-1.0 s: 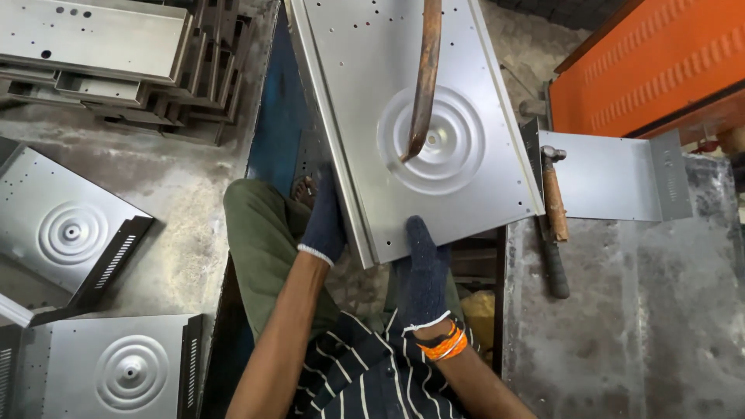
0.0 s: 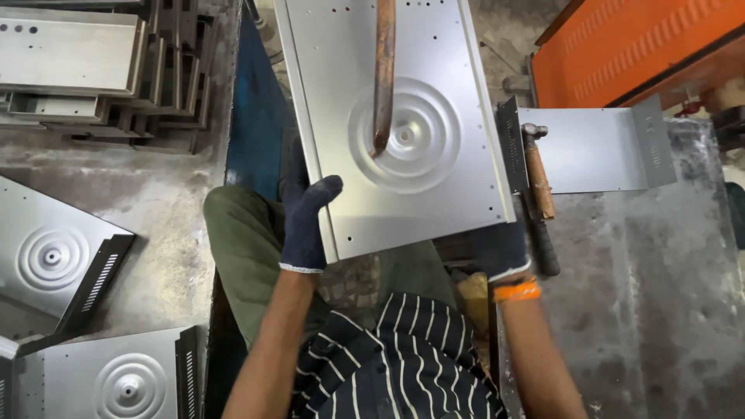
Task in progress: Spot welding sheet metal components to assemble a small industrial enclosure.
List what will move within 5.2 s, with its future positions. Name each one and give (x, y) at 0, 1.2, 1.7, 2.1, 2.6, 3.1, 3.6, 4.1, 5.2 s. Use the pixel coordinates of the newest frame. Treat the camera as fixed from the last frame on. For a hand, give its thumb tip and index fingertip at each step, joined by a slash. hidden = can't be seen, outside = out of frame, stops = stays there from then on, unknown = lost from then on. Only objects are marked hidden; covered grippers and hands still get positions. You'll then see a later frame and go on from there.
silver sheet metal enclosure with embossed rings: (393, 99) (436, 40) (440, 44) (391, 96) (367, 107) (401, 107) (485, 109) (499, 106) (509, 94)
left hand: (333, 183)/(308, 133) (363, 98)/(337, 54) (372, 105)/(344, 60) (374, 191)/(337, 145) (387, 198)/(307, 191) (226, 121)/(235, 105) (356, 133)/(344, 99) (369, 132)/(355, 102) (418, 178)/(371, 101)
right hand: (485, 205)/(466, 190) (552, 82)/(510, 68) (550, 80)/(503, 68) (538, 93)/(511, 81) (475, 155)/(461, 137) (518, 158)/(507, 149) (608, 158)/(600, 147) (612, 149)/(606, 138) (636, 123)/(626, 114)

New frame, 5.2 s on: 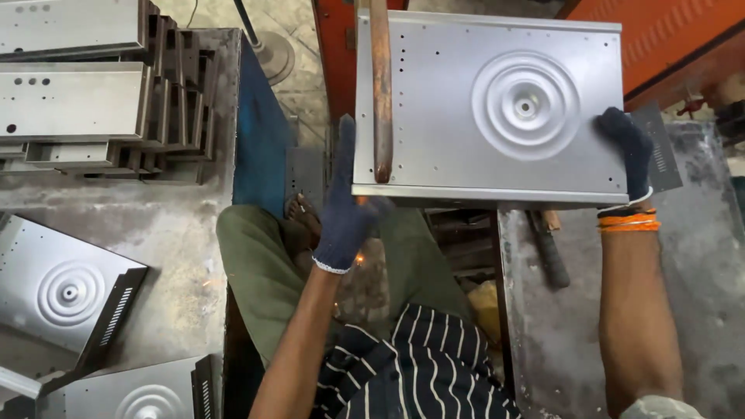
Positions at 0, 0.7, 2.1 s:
silver sheet metal enclosure with embossed rings: (489, 107) (502, 119) (374, 101)
left hand: (399, 196)/(349, 126) (414, 210)/(371, 150) (291, 207)/(260, 157)
right hand: (621, 125)/(610, 117) (616, 131)/(616, 123) (508, 102)/(487, 96)

